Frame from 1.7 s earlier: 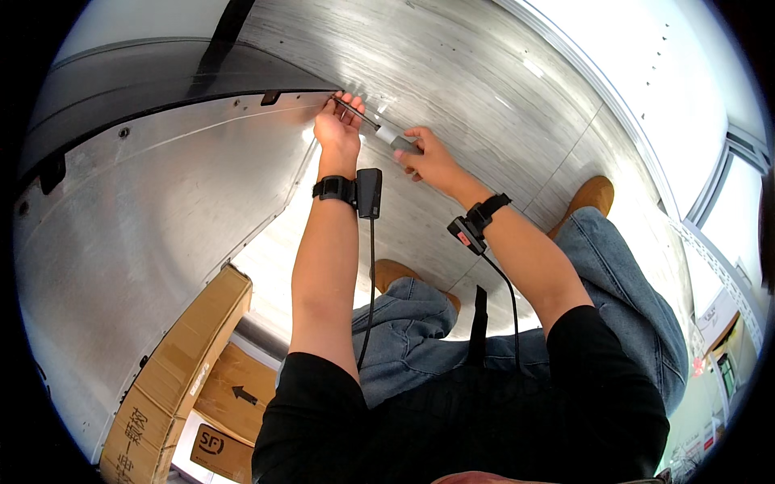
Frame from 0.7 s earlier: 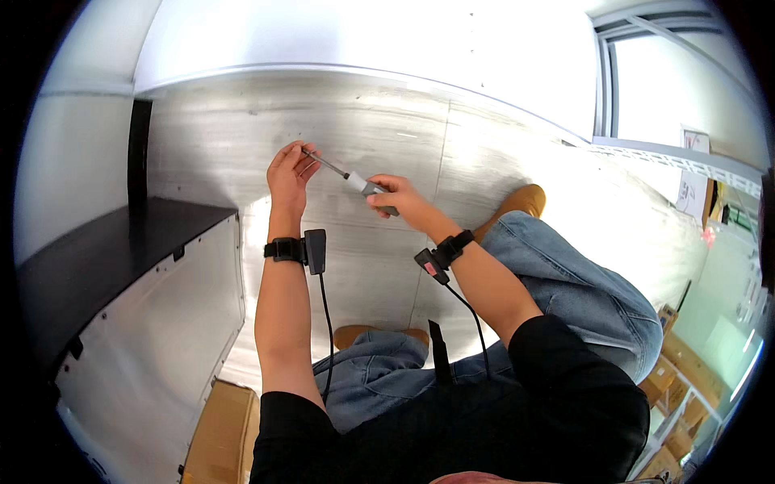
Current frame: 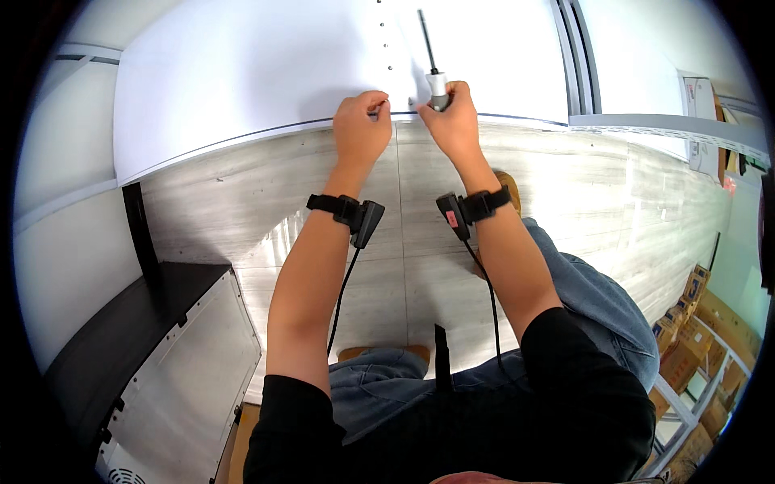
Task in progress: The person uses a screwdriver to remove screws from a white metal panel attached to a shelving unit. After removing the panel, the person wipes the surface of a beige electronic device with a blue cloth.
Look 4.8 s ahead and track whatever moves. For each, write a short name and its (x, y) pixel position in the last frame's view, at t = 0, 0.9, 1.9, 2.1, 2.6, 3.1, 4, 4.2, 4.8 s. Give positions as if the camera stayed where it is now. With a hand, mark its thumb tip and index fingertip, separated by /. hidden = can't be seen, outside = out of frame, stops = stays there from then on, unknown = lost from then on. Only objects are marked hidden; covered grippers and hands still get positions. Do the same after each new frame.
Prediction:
gray-handled screwdriver: (436, 80) (402, 58) (408, 53) (422, 48) (269, 180) (295, 327) outside stops
left hand: (387, 104)/(384, 97) (388, 101)/(387, 88) (373, 105)/(371, 91) (353, 121)/(350, 109) (258, 208)/(257, 199) (255, 343)/(254, 329) outside stops
right hand: (420, 106)/(441, 93) (394, 78)/(410, 66) (397, 78)/(414, 64) (405, 73)/(424, 62) (272, 206)/(278, 188) (316, 335)/(304, 320) outside outside outside

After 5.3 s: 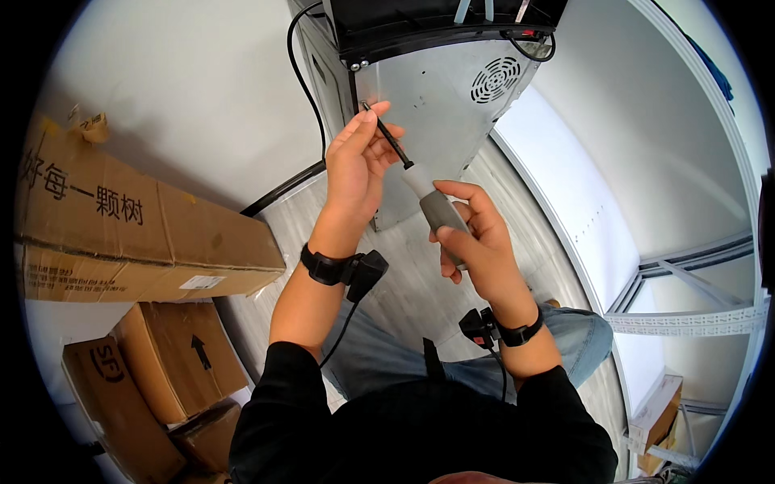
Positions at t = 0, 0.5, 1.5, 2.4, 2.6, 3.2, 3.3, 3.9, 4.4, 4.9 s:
gray-handled screwdriver: (417, 178) (407, 184) (395, 194) (395, 196) (401, 194) (397, 197) (399, 197) (454, 208) (577, 185) (593, 211)
small metal screw: (363, 103) (363, 103) (363, 103) (363, 103) (363, 103) (363, 103) (363, 103) (394, 141) (538, 150) (571, 180)
left hand: (368, 113)/(387, 106) (373, 115)/(385, 108) (372, 115)/(385, 110) (373, 119)/(383, 115) (372, 118)/(383, 112) (372, 116)/(382, 112) (372, 117)/(383, 112) (392, 132)/(403, 120) (539, 148)/(540, 150) (569, 176)/(569, 176)
right hand: (441, 233)/(437, 189) (452, 210)/(418, 193) (409, 233)/(399, 209) (394, 249)/(388, 218) (425, 230)/(399, 213) (400, 249)/(399, 216) (400, 251)/(400, 217) (477, 239)/(463, 220) (595, 195)/(584, 194) (602, 219)/(595, 220)

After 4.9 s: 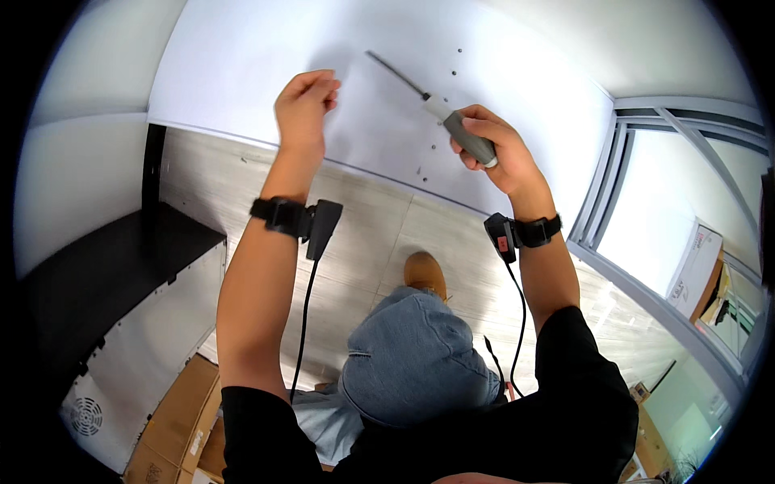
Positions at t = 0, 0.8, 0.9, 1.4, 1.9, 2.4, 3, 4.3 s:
gray-handled screwdriver: (436, 106) (478, 83) (478, 81) (460, 75) (236, 349) outside outside outside
small metal screw: (338, 82) (426, 36) (427, 36) (423, 39) hidden hidden hidden hidden
left hand: (327, 77)/(332, 75) (420, 39)/(421, 37) (420, 40)/(420, 36) (386, 54)/(382, 52) (169, 337)/(182, 307) outside/(163, 475) (159, 471)/(150, 462) (155, 471)/(147, 464)
right hand: (469, 116)/(456, 119) (496, 99)/(487, 101) (497, 98)/(487, 100) (480, 95)/(472, 97) (275, 366)/(269, 338) outside outside outside

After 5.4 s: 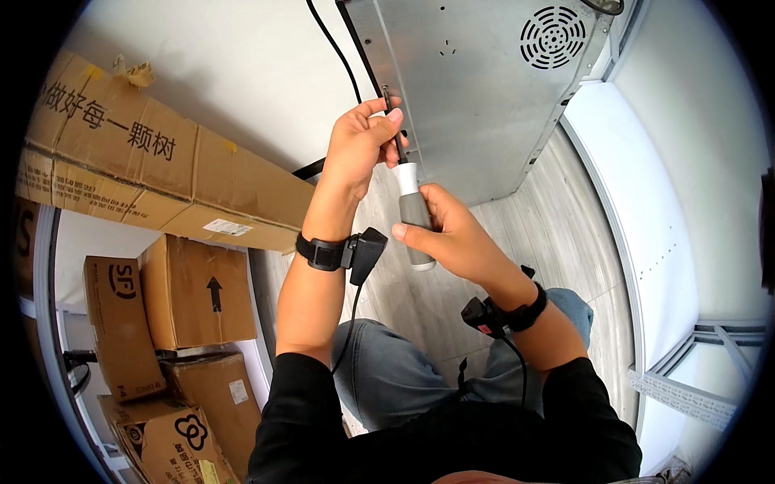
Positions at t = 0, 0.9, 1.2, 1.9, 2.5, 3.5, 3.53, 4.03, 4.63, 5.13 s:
gray-handled screwdriver: (406, 177) (411, 177) (410, 178) (411, 179) (414, 179) (576, 193) (590, 193) (638, 249) (654, 262) (651, 254)
small metal screw: (385, 87) (385, 87) (385, 87) (385, 87) (385, 87) (524, 121) (541, 126) (620, 193) (640, 225) (639, 224)
left hand: (397, 108)/(399, 104) (405, 110)/(400, 105) (397, 109)/(401, 104) (396, 106)/(400, 104) (394, 102)/(401, 103) (524, 119)/(533, 119) (541, 123)/(549, 123) (617, 189)/(618, 191) (640, 224)/(639, 223) (632, 219)/(631, 216)
right hand: (397, 230)/(404, 207) (404, 245)/(414, 205) (423, 241)/(407, 204) (420, 245)/(404, 209) (428, 242)/(414, 208) (591, 219)/(579, 220) (604, 217)/(592, 219) (644, 261)/(634, 260) (656, 271)/(647, 270) (654, 264)/(646, 262)

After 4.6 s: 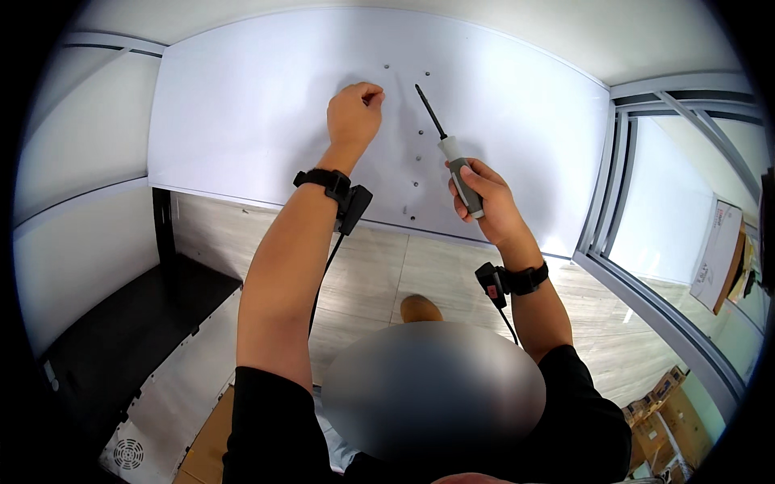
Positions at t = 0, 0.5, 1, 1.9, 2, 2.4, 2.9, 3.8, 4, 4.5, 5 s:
gray-handled screwdriver: (449, 148) (427, 155) (237, 376) outside outside outside outside outside stops
left hand: (379, 94)/(378, 92) (359, 109)/(357, 104) (185, 359)/(191, 327) (195, 478)/(190, 468) (196, 479)/(189, 469) (193, 483)/(185, 471) (191, 483)/(186, 473) outside/(187, 471) stops
right hand: (466, 165)/(452, 169) (446, 171)/(431, 176) (260, 393)/(265, 381) outside outside outside outside outside outside outside outside

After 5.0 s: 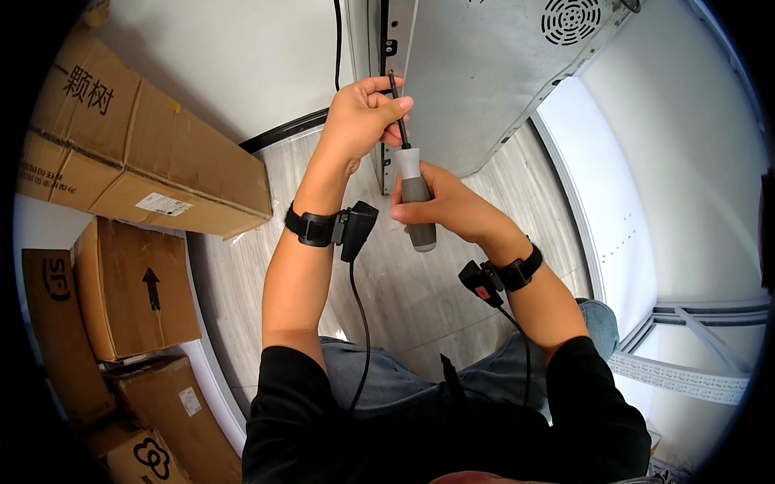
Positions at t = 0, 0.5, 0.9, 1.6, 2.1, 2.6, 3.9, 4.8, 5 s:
gray-handled screwdriver: (408, 162) (408, 164) (400, 166) (423, 184) (607, 177) (611, 232) (603, 237) (555, 204) (500, 194)
small metal screw: (391, 71) (391, 71) (391, 71) (402, 89) (595, 116) (612, 193) (595, 203) hidden hidden
left hand: (408, 99)/(401, 85) (408, 102)/(401, 87) (399, 102)/(401, 86) (391, 80)/(410, 84) (564, 99)/(572, 105) (603, 184)/(603, 188) (589, 196)/(589, 194) (483, 133)/(499, 137) (457, 110)/(479, 118)
right hand: (395, 218)/(396, 192) (392, 224)/(401, 202) (401, 226)/(386, 193) (430, 243)/(416, 214) (617, 222)/(597, 204) (617, 243)/(607, 239) (607, 246)/(598, 243) (580, 238)/(556, 222) (528, 234)/(507, 222)

